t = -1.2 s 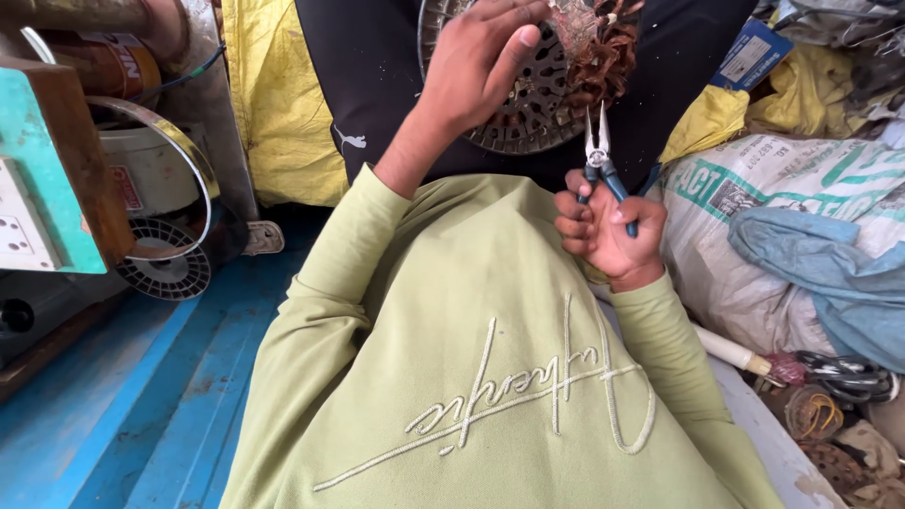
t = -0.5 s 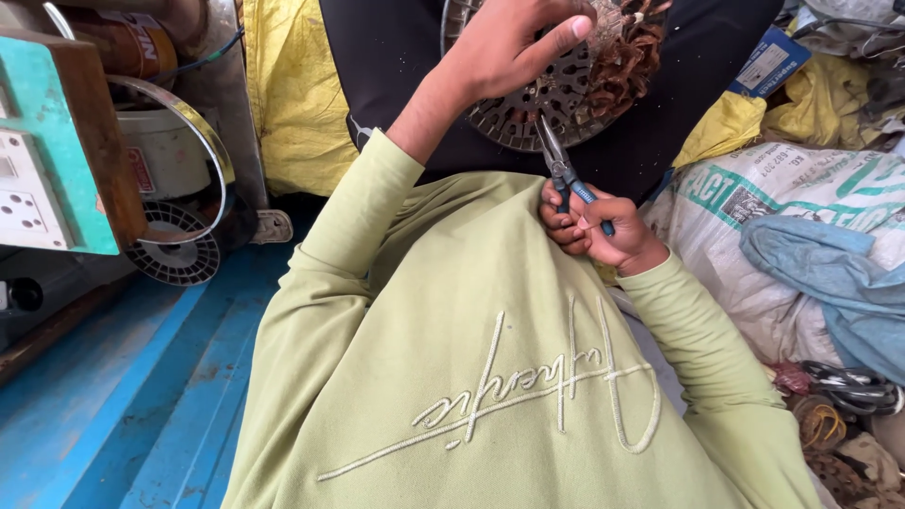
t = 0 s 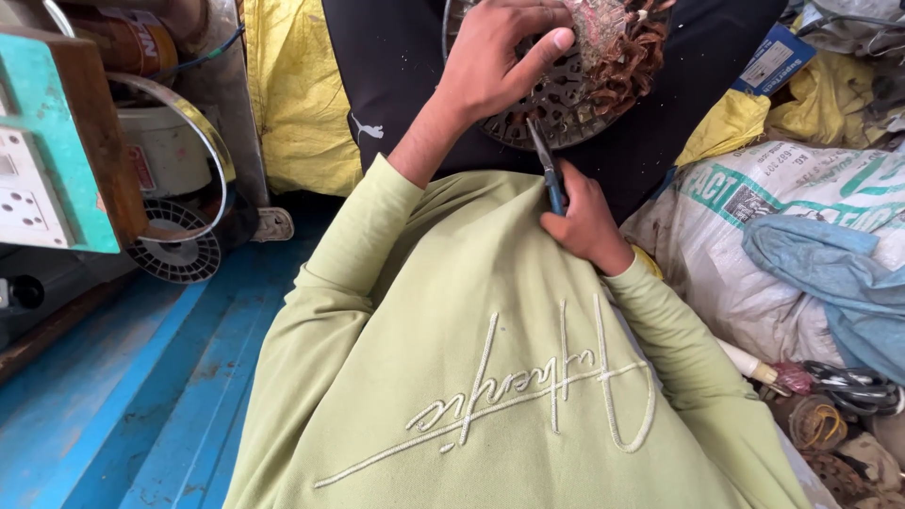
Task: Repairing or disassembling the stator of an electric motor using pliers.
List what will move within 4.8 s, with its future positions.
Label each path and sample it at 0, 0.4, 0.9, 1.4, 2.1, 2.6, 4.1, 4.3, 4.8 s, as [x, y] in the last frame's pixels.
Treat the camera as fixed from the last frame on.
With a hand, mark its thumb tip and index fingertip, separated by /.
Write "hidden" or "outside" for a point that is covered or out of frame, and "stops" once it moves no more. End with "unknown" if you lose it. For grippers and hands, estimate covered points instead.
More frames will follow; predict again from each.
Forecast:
blue-handled needle-nose pliers: [549, 170] [553, 155] [556, 149] [552, 141] [553, 146] [547, 153] [547, 176] [546, 174] [540, 167]
round motor stator with housing and copper windings: [552, 57] [544, 52] [544, 55] [540, 59] [532, 60] [530, 61] [541, 62] stops
left hand: [566, 37]/[566, 21] [572, 34]/[568, 17] [573, 43]/[563, 15] [573, 44]/[561, 19] [578, 56]/[565, 16] [564, 66]/[557, 26] [557, 21]/[560, 21] [560, 25]/[552, 34] [571, 31]/[563, 21]
right hand: [546, 210]/[549, 179] [547, 196]/[565, 142] [552, 195]/[556, 158] [553, 177]/[570, 150] [553, 201]/[553, 175] [542, 204]/[549, 185] [583, 226]/[554, 207] [581, 223]/[551, 205] [533, 218]/[538, 196]

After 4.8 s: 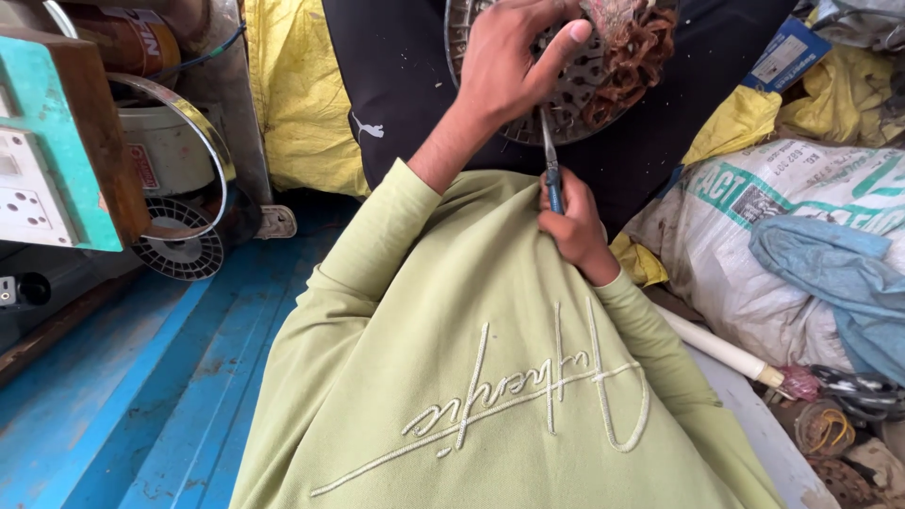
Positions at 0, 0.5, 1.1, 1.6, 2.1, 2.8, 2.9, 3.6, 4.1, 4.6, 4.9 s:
blue-handled needle-nose pliers: [552, 165] [550, 159] [554, 147] [631, 146] [642, 168] [645, 179] [638, 178] [579, 175] [591, 172] [605, 171] [618, 169]
round motor stator with housing and copper windings: [553, 54] [552, 52] [559, 52] [558, 57] [575, 59] [570, 61] [570, 60] [573, 56] [572, 57] [574, 58] [564, 59]
left hand: [586, 29]/[578, 18] [577, 24]/[568, 4] [585, 29]/[575, 9] [564, 36]/[566, 17] [549, 32]/outside [536, 153]/[565, 14] [536, 150]/[563, 12] [539, 158]/[570, 11] [552, 159]/[567, 8] [537, 121]/outside [523, 159]/[579, 24]
right hand: [543, 217]/[548, 195] [544, 188]/[563, 165] [546, 186]/[557, 168] [642, 202]/[619, 179] [664, 223]/[628, 201] [625, 229]/[623, 200] [612, 226]/[617, 197] [575, 217]/[588, 184] [586, 215]/[599, 194] [597, 213]/[608, 192] [608, 213]/[620, 186]

